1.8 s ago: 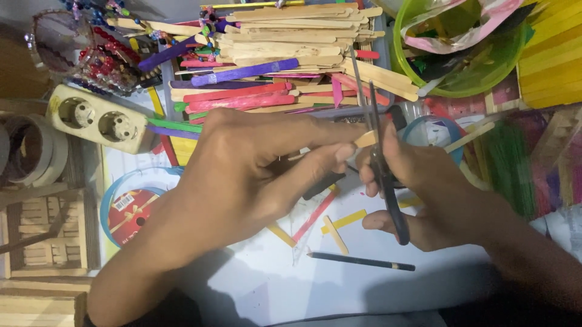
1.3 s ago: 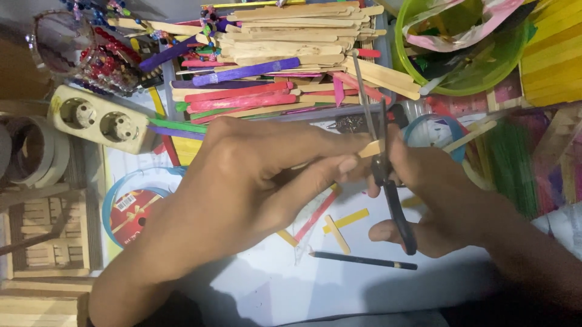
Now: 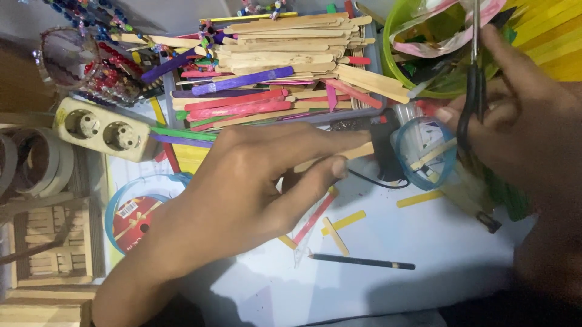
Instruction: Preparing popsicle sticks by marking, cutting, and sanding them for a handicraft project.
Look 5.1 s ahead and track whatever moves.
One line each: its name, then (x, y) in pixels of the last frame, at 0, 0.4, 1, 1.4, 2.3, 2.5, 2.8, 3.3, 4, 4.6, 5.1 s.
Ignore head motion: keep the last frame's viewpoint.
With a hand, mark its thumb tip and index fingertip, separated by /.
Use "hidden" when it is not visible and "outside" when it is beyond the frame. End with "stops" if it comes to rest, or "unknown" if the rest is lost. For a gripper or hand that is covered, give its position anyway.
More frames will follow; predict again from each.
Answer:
black scissors with red-lined handles: (476, 77) (477, 129) (459, 145) (465, 123) (378, 228) (374, 225) (368, 222) (357, 216) stops
plain wooden popsicle stick: (341, 156) (317, 163) (351, 181) (378, 190) (352, 196) (348, 182) (346, 172) (357, 196) (351, 193) (353, 198) (336, 285)
red and yellow popsicle stick frame: (307, 223) (307, 223) (307, 223) (307, 223) (307, 223) (307, 223) (307, 223) (307, 223) (302, 205) (306, 229) (297, 245)
dark square of sandpaper: (322, 187) (322, 187) (322, 187) (322, 187) (322, 187) (322, 187) (325, 173) (338, 179) (350, 184) stops
left hand: (338, 163)/(365, 144) (321, 149)/(316, 123) (345, 186)/(293, 164) (369, 206)/(375, 192) (356, 202)/(377, 169) (386, 234)/(397, 223) (294, 204)/(314, 199) (278, 239)/(284, 219) (286, 243)/(322, 206) (282, 222)/(300, 207) (279, 204)/(292, 214)
right hand: (443, 111)/(478, 18) (458, 175)/(455, 110) (405, 193)/(410, 161) (387, 186)/(415, 116) (381, 258)/(374, 214) (371, 227)/(382, 232) (346, 217)/(343, 200) (361, 207)/(370, 210) (364, 195)/(378, 207) (366, 201)/(372, 201) (344, 269)/(351, 259)

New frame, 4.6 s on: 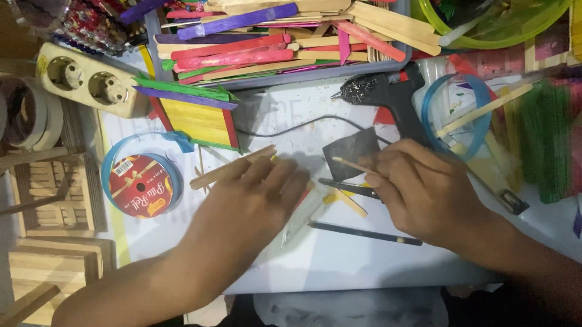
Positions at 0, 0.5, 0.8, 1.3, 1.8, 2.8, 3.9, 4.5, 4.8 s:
plain wooden popsicle stick: (356, 166) (328, 259) (321, 257) (322, 245) (355, 210) (426, 136) hidden (363, 144) (364, 155)
red and yellow popsicle stick frame: (298, 198) (291, 214) (285, 166) (276, 84) stops
dark square of sandpaper: (351, 153) (351, 153) (351, 153) (351, 153) (351, 153) (342, 134) (327, 139) stops
left hand: (276, 189)/(296, 174) (275, 169)/(288, 180) (247, 155)/(250, 157) (233, 64)/(250, 61) (245, 136)/(243, 150) (320, 169)/(333, 149) (311, 190)/(324, 170) (316, 193)/(318, 191) (316, 197)/(318, 195)
right hand: (371, 170)/(378, 171) (339, 243)/(349, 232) (342, 238)/(354, 236) (338, 230)/(354, 227) (355, 203)/(357, 192) (381, 148)/(377, 154) (344, 154)/(343, 167) (352, 141)/(348, 140) (338, 151)/(345, 164)

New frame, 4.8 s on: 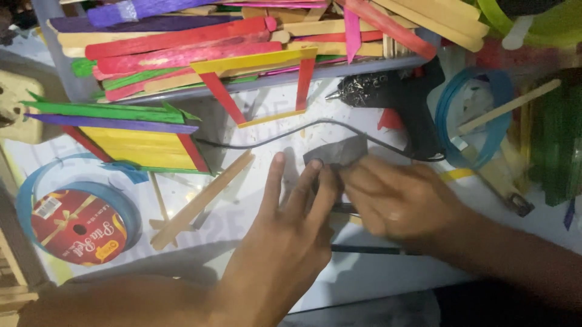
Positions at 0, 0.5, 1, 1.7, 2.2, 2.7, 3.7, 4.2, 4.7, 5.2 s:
plain wooden popsicle stick: (380, 179) (383, 203) (391, 193) (376, 202) (366, 208) (453, 123) (461, 138) (493, 158) (527, 213) (558, 209)
dark square of sandpaper: (335, 155) (336, 156) (336, 157) (336, 158) (337, 156) (341, 160) (340, 161) (360, 171) stops
left hand: (319, 230)/(318, 221) (317, 222)/(317, 219) (322, 229)/(324, 216) (317, 223)/(321, 215) (319, 225)/(325, 211) (323, 225)/(322, 221) (319, 206)/(323, 198) (374, 206)/(357, 216) (408, 249)/(431, 224) (391, 264)/(360, 259)
right hand: (349, 179)/(353, 189) (337, 169)/(357, 177) (354, 172)/(351, 159) (361, 159)/(363, 149) (356, 182)/(362, 199) (381, 168)/(369, 164) (375, 168)/(372, 166) (412, 194)/(391, 204) (413, 212)/(416, 236) (354, 239)/(347, 220)

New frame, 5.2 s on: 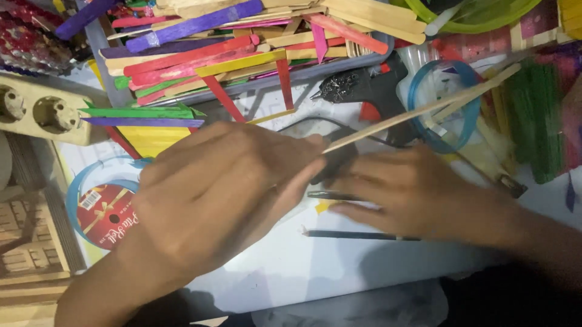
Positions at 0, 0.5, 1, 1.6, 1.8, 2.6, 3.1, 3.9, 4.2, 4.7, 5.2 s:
plain wooden popsicle stick: (409, 114) (370, 154) (377, 143) (370, 80) (424, 104) (470, 178) (425, 143) (381, 130) (406, 124) (371, 131) (365, 125)
clear plastic ruler: hidden hidden hidden (372, 184) (449, 129) (470, 192) (435, 151) (378, 144) (383, 143) (362, 146) (359, 141)
left hand: (313, 166)/(298, 171) (307, 193)/(334, 176) (324, 168)/(323, 154) (302, 134)/(294, 127) (327, 175)/(316, 166) (355, 225)/(337, 214) (348, 182)/(346, 164) (325, 149)/(327, 121) (302, 130)/(319, 122) (322, 148)/(334, 125) (317, 144)/(327, 118)
right hand: (333, 205)/(325, 188) (302, 222)/(299, 208) (305, 218)/(289, 189) (345, 212)/(346, 204) (385, 165)/(368, 170) (385, 214)/(353, 203) (402, 159)/(384, 144) (392, 136)/(408, 124) (418, 124)/(439, 111) (381, 136)/(394, 126) (385, 139)/(388, 117)

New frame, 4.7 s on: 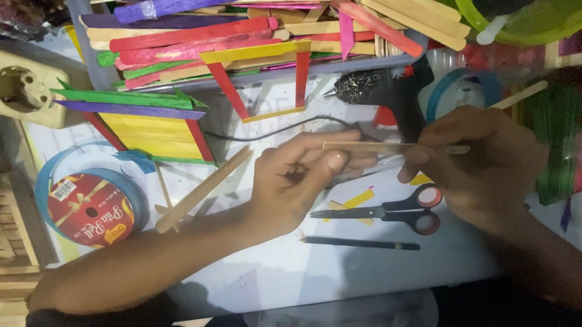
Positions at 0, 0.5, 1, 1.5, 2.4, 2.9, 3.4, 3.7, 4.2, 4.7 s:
plain wooden popsicle stick: (397, 147) (389, 138) stops
clear plastic ruler: (384, 163) (380, 156) (379, 152) (379, 151) (379, 151) (380, 151) (383, 151) (384, 153) (383, 156) (379, 159)
left hand: (340, 160)/(355, 135) (334, 155)/(348, 127) (336, 157)/(346, 129) (338, 157)/(353, 128) (335, 156)/(352, 125) (336, 154)/(354, 126) (337, 153)/(354, 127) (336, 151)/(354, 128) (336, 152)/(350, 125) (339, 156)/(351, 131)
right hand: (405, 153)/(420, 143) (406, 154)/(413, 131) (406, 136)/(417, 119) (406, 136)/(417, 115) (407, 144)/(417, 117) (406, 143)/(415, 116) (409, 143)/(420, 116) (407, 142)/(414, 122) (404, 142)/(410, 124) (402, 147)/(409, 128)

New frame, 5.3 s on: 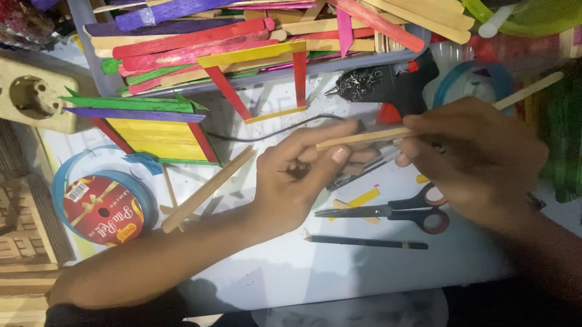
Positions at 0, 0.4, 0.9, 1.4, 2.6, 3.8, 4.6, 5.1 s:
plain wooden popsicle stick: (387, 134) (386, 135) (387, 133) (388, 132) (387, 135) (377, 141) (370, 141) (368, 142)
black pencil: (366, 242) (366, 242) (366, 242) (366, 242) (322, 239) (515, 121) (501, 126) (494, 132)
right hand: (403, 143)/(404, 141) (404, 149)/(412, 122) (402, 144)/(410, 113) (403, 144)/(413, 111) (350, 260)/(346, 237) (447, 147)/(437, 130) (422, 166)/(409, 139) (422, 148)/(405, 136)

